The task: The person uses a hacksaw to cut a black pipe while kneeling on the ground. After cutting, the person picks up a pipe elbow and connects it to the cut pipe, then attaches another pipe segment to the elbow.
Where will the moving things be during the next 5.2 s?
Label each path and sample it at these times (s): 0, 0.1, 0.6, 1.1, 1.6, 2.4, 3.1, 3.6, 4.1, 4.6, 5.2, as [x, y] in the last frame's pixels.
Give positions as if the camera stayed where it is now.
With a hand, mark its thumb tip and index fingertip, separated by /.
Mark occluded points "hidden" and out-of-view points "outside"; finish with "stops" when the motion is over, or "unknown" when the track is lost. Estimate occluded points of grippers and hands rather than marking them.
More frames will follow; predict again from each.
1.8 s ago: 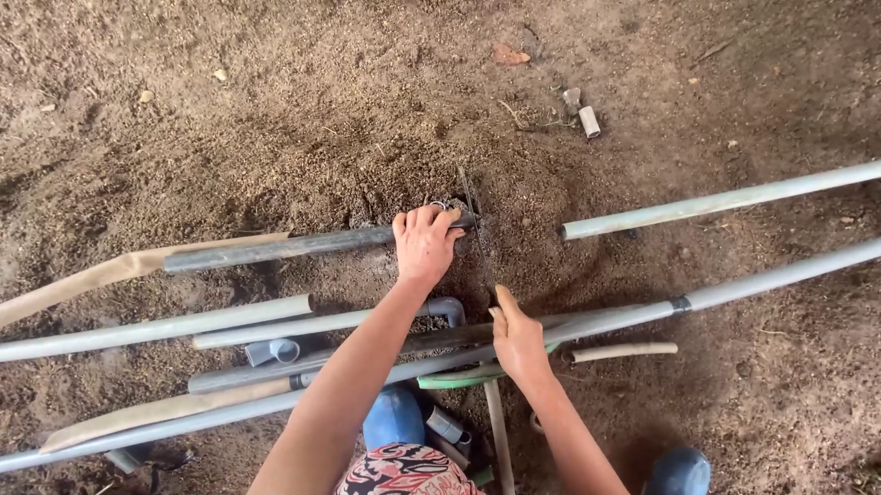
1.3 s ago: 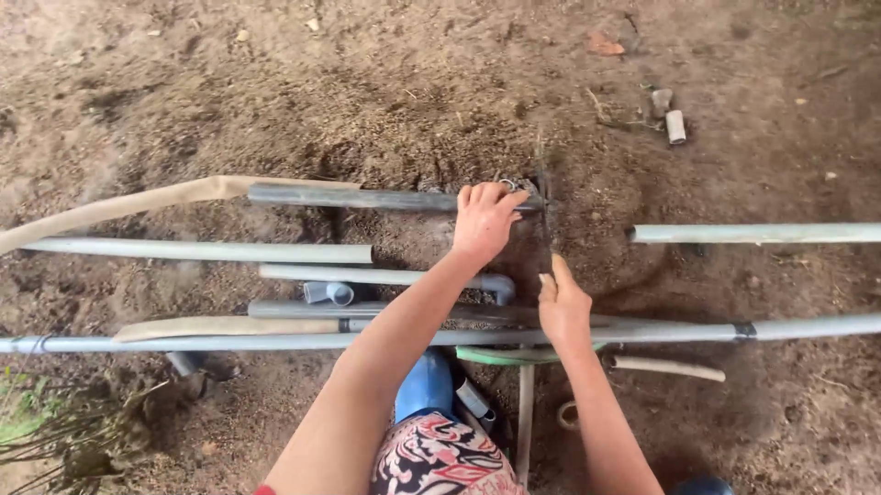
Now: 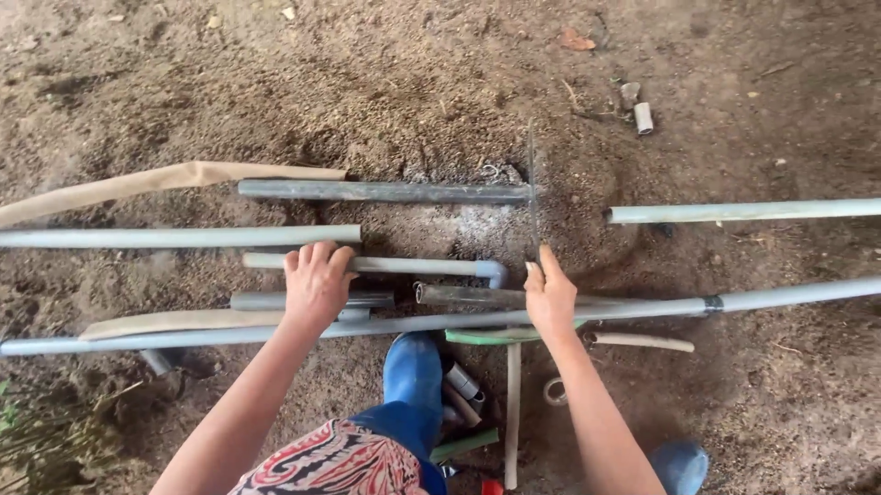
hacksaw blade: [533, 193] [533, 192] [535, 174] [536, 178] [548, 191] [504, 177] [506, 182] [506, 181] [508, 177] [510, 194] [509, 174]
black pipe: [388, 193] [388, 193] [388, 193] [385, 185] [390, 205] [359, 197] [367, 201] stops
light gray pipe with blue elbow: [374, 264] [374, 255] [399, 209] [365, 180] stops
left hand: [349, 278]/[348, 252] [351, 266]/[352, 246] [380, 224]/[378, 201] [386, 197]/[385, 172] [381, 225]/[395, 189] [472, 199]/[470, 169] [485, 181]/[468, 185] [496, 181]/[473, 185] stops
right hand: [529, 265]/[539, 248] [531, 267]/[539, 249] [536, 251]/[543, 231] [536, 254]/[542, 236] [544, 273]/[553, 256] [513, 258]/[520, 234] [515, 264]/[520, 242] [518, 264]/[523, 242] [518, 258]/[523, 237] [522, 280]/[526, 256] [521, 258]/[524, 236]

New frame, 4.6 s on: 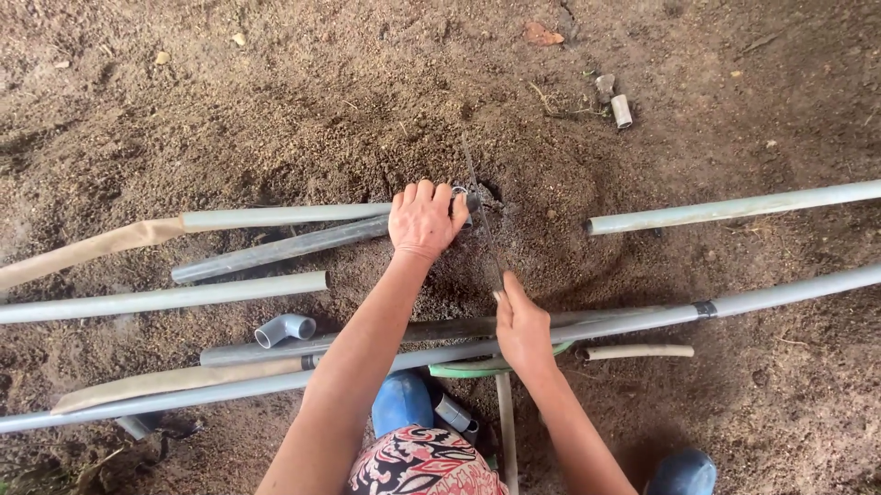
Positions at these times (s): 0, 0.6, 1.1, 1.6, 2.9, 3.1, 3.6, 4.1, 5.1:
hacksaw blade: [480, 210] [476, 190] [475, 185] [480, 209] [483, 215] [478, 194] [481, 206] [485, 224] [478, 192]
right hand: [500, 300]/[504, 273] [497, 277]/[500, 252] [493, 268]/[495, 244] [498, 297]/[505, 272] [503, 305]/[507, 279] [496, 282]/[500, 256] [497, 294]/[503, 269] [502, 309]/[508, 283] [493, 276]/[498, 253]

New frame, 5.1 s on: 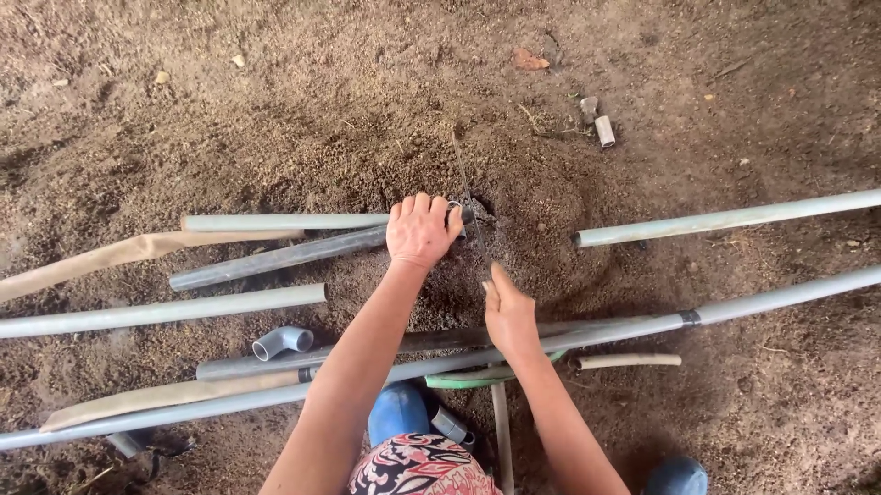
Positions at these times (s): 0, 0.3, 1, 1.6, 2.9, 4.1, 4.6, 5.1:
hacksaw blade: [471, 205] [474, 218] [476, 228] [472, 207] [472, 218] [474, 223] [478, 231] [473, 208]
right hand: [486, 285]/[491, 263] [492, 300]/[498, 278] [495, 310]/[498, 286] [489, 290]/[494, 266] [490, 303]/[496, 279] [490, 306]/[496, 282] [499, 315]/[503, 290] [490, 292]/[496, 267]

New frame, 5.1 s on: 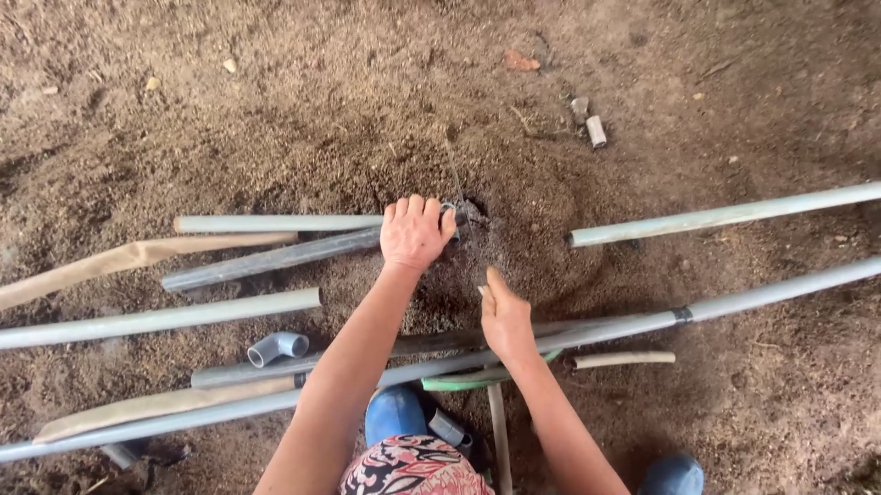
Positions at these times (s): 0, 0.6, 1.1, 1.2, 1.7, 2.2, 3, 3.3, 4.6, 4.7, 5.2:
hacksaw blade: [465, 209] [470, 228] [469, 227] [463, 205] [464, 209] [472, 234] [473, 235] [468, 221] [475, 237] [468, 218] [465, 204]
right hand: [484, 292]/[490, 268] [489, 310]/[495, 285] [487, 310]/[492, 285] [482, 287]/[488, 265] [480, 295]/[485, 270] [490, 315]/[495, 291] [491, 318]/[495, 292] [485, 304]/[489, 278] [494, 319]/[497, 294] [488, 296]/[491, 273] [482, 285]/[486, 263]

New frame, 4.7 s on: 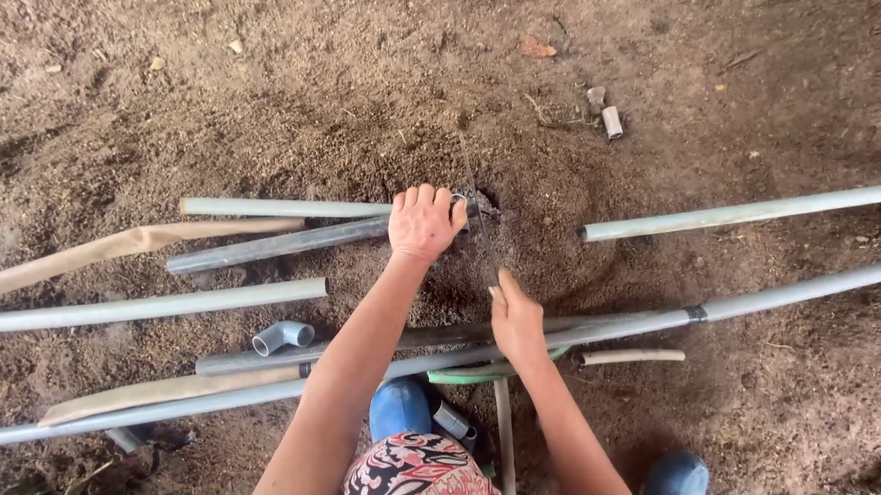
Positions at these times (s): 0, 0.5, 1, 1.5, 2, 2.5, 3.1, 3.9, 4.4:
right hand: [496, 292]/[499, 267] [490, 280]/[494, 257] [497, 308]/[502, 283] [500, 312]/[505, 288] [495, 284]/[498, 261] [492, 283]/[495, 259] [501, 309]/[505, 284] [499, 309]/[503, 283] [493, 278]/[496, 255]

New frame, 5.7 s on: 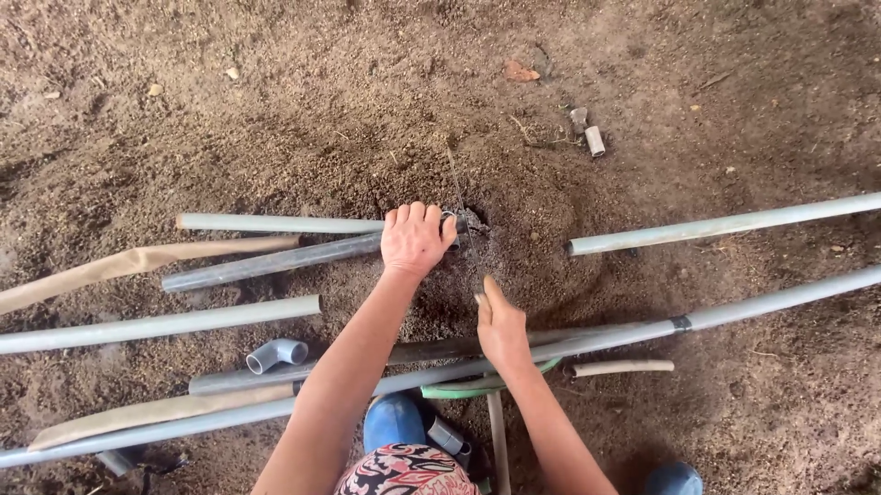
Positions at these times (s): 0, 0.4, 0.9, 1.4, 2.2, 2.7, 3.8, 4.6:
hacksaw blade: [465, 217] [466, 218] [471, 243] [470, 235] [470, 233] [465, 212] [478, 259] [465, 212]
right hand: [480, 299]/[485, 276] [481, 299]/[487, 277] [488, 330]/[493, 303] [488, 318]/[492, 294] [487, 316]/[492, 292] [484, 291]/[489, 269] [500, 354]/[502, 320] [483, 298]/[485, 271]

